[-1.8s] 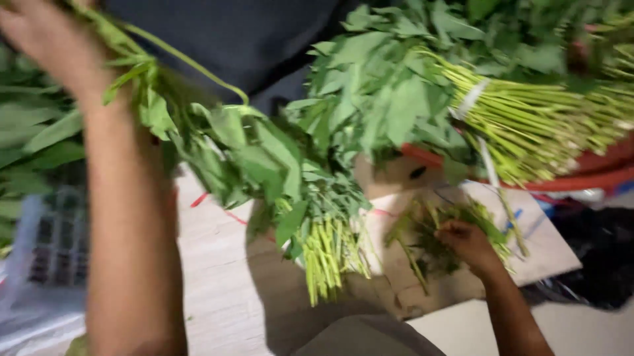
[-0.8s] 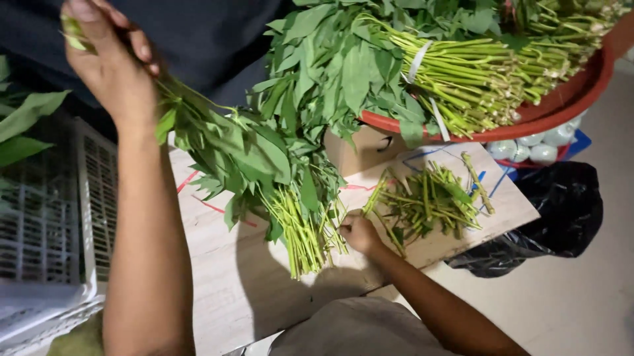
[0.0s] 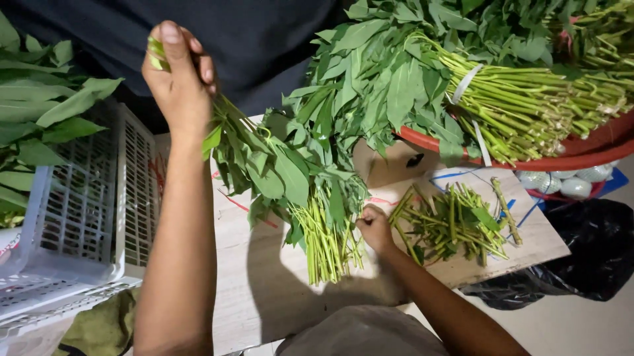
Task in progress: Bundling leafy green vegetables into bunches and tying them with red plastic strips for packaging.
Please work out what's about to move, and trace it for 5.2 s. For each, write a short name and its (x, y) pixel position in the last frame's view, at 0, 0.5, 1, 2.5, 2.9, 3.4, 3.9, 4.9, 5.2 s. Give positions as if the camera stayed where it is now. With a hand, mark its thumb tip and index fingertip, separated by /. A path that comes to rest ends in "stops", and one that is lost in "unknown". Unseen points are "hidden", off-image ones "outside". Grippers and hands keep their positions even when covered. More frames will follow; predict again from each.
small bunch of leafy greens: (238, 138) (250, 164) (247, 170) (276, 195) (258, 193) (260, 178) (273, 176) (205, 187) (178, 209)
single green stem: hidden hidden hidden (295, 165) (299, 136) (349, 45) (314, 99) (317, 149) (316, 143)
left hand: (170, 28)/(188, 48) (334, 157)/(335, 153) (327, 143)/(325, 141) (291, 122)/(298, 137) (267, 113)/(274, 129) (297, 100)/(295, 96) (292, 90)/(294, 110) (147, 90)/(174, 120) (85, 126)/(125, 153)
right hand: (361, 221)/(367, 223) (352, 168)/(353, 160) (340, 142)/(333, 132) (305, 185)/(301, 175) (319, 130)/(313, 130) (327, 56)/(322, 49) (308, 105)/(301, 97) (328, 162)/(323, 153) (334, 153)/(329, 149)

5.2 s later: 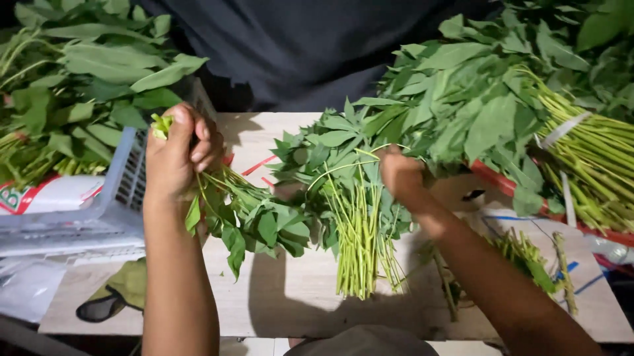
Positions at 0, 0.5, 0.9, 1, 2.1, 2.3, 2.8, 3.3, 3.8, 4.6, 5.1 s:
small bunch of leafy greens: (238, 198) (235, 193) (279, 200) (276, 193) (353, 188) (368, 214) (319, 231) (289, 197) (289, 192) (257, 193) (292, 179)
single green stem: (369, 153) (351, 139) (403, 108) (434, 127) hidden hidden hidden hidden hidden hidden hidden
left hand: (178, 106)/(203, 136) (326, 162)/(334, 142) (313, 139)/(324, 129) (306, 135)/(319, 121) (371, 113)/(382, 110) (400, 155)/(414, 156) (356, 161)/(366, 145) (269, 105)/(290, 115) (257, 102)/(263, 120) (243, 119)/(254, 124) (340, 219)/(326, 212)
right hand: (384, 167)/(380, 161) (362, 160)/(361, 162) (404, 133)/(398, 123) (433, 149)/(423, 141) (493, 245)/(491, 238) (459, 192)/(456, 176) (367, 154)/(367, 149) (307, 166)/(301, 142) (286, 184)/(292, 200) (296, 175)/(293, 129) (295, 169)/(288, 189)

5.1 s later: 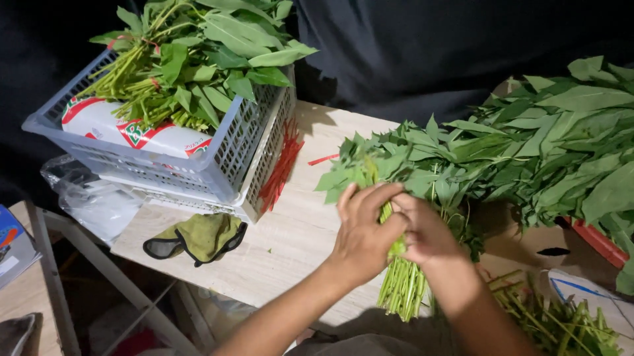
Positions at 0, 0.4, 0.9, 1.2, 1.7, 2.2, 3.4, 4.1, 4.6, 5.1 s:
small bunch of leafy greens: (374, 183) (376, 184) (354, 177) (386, 134) (411, 130) (410, 132) (344, 174) (321, 183) stops
red plastic strip: hidden (341, 187) hidden hidden hidden (328, 202) hidden hidden hidden hidden
left hand: (414, 236)/(400, 224) (371, 254)/(366, 214) (361, 162)/(366, 175) (396, 124)/(394, 130) (347, 209)/(348, 208) (321, 205)/(325, 206) (343, 188)/(345, 185) (330, 202)/(331, 200) (315, 224)/(316, 223) (314, 231)/(316, 229)
right hand: (382, 175)/(368, 191) (375, 193)/(376, 198) (380, 203)/(363, 213) (403, 167)/(395, 163) (420, 145)/(414, 152) (417, 151)/(409, 152) (360, 186)/(362, 172) (335, 201)/(343, 175) (330, 197)/(343, 170) (335, 200)/(345, 186)

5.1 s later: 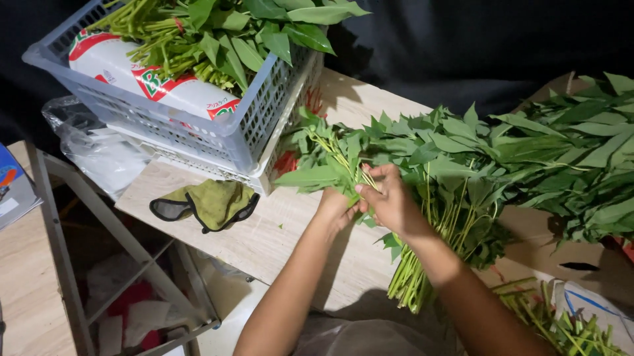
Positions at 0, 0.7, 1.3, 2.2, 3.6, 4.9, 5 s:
small bunch of leafy greens: (347, 168) (358, 166) (368, 152) (377, 158) (382, 154) (356, 150) (353, 148)
red plastic strip: hidden hidden (378, 159) (377, 167) (390, 178) (381, 150) (387, 150)
left hand: (327, 213)/(329, 211) (361, 191)/(362, 191) (369, 208)/(366, 218) (370, 160)/(373, 168) (370, 203)/(370, 205) (387, 176)/(383, 152) (387, 164)/(393, 166)
right hand: (361, 188)/(373, 173) (374, 183)/(372, 177) (378, 186)/(376, 169) (384, 193)/(376, 183) (408, 165)/(402, 160) (379, 193)/(373, 196) (378, 196)/(375, 196)

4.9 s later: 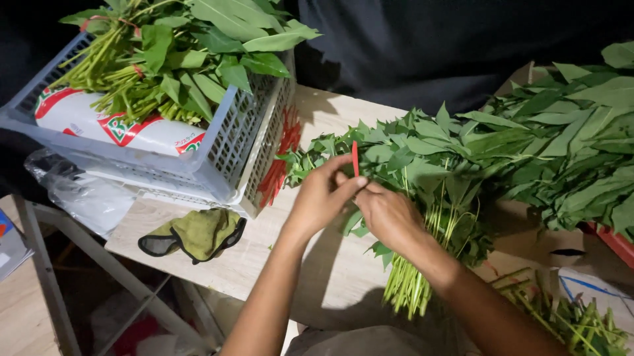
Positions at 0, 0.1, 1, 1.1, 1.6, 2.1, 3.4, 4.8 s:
small bunch of leafy greens: (332, 163) (330, 161) (343, 173) (347, 173) (347, 179) (345, 182) (344, 188) (338, 198)
red plastic strip: (356, 161) (361, 160) (359, 188) (362, 188) (363, 174) (363, 180) (367, 197) (341, 199)
left hand: (363, 187)/(357, 163) (361, 175)/(368, 176) (349, 196)/(353, 192) (352, 206)/(358, 199) (364, 196)/(361, 198) (381, 180)/(385, 183) (348, 197)/(350, 196) (335, 198)/(338, 191)
right hand: (360, 203)/(356, 206) (360, 206)/(358, 206) (366, 195)/(368, 180) (371, 192)/(370, 177) (357, 207)/(359, 196) (358, 209)/(364, 202) (358, 213)/(358, 208) (345, 205)/(345, 199)

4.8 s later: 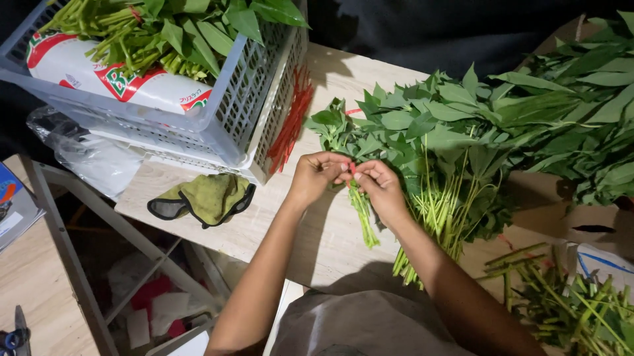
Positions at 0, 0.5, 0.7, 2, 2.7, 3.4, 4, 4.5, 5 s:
red plastic strip: (353, 169) (346, 187) (351, 177) (351, 180) (345, 178) (347, 184) (350, 183) (352, 181) (356, 178)
left hand: (347, 167)/(350, 160) (351, 175)/(353, 167) (352, 189)/(345, 181) (342, 169)/(347, 162) (341, 182)/(342, 173) (345, 190)/(347, 186) (353, 196)/(355, 190) (355, 196)/(356, 193) (355, 192)/(351, 187)
right hand: (357, 175)/(358, 169) (347, 184)/(347, 181) (352, 178)/(352, 176) (343, 187)/(344, 186) (351, 182)/(350, 177) (351, 181)/(349, 174) (354, 184)/(349, 171) (358, 191)/(355, 183) (358, 183)/(361, 177)

